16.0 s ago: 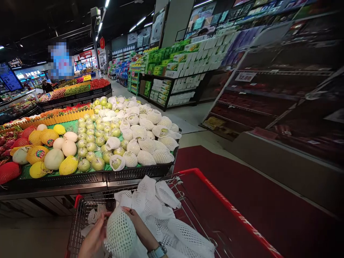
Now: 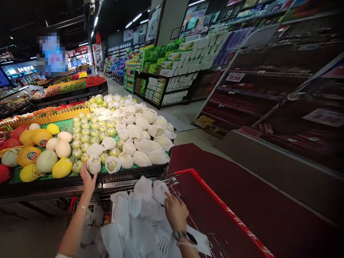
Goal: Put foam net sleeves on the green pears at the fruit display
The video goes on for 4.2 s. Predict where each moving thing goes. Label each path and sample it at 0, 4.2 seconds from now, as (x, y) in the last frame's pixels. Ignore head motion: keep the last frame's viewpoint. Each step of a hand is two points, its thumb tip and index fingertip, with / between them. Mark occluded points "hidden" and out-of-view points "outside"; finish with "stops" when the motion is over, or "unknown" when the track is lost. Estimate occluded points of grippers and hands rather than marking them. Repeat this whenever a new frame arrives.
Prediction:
green pear: (77, 167) (86, 190)
left hand: (96, 171)/(87, 164) (86, 203)/(87, 194)
right hand: (167, 198)/(163, 192) (90, 198)/(82, 181)

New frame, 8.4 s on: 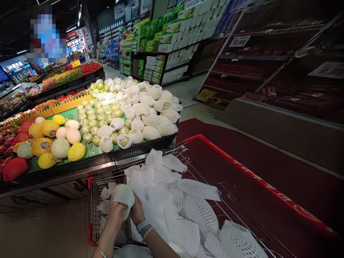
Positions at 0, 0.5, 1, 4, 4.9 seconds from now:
green pear: (123, 197) (121, 201) (119, 206) (103, 195) (108, 192)
white foam net sleeve: (122, 199) (121, 204) (120, 210) (104, 198) (108, 195)
left hand: (126, 205)/(125, 201) (136, 229)/(141, 226) (110, 199)/(120, 201) unknown

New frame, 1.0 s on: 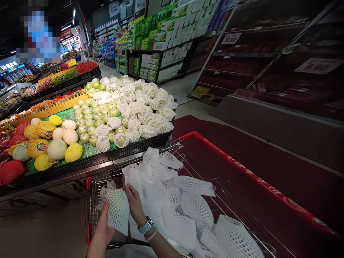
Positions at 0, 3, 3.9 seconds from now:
green pear: (117, 206) (101, 196) (105, 192)
white foam net sleeve: (118, 210) (101, 199) (105, 196)
right hand: (123, 185)/(123, 194) (107, 210)/(99, 210) (104, 207)/(102, 179)

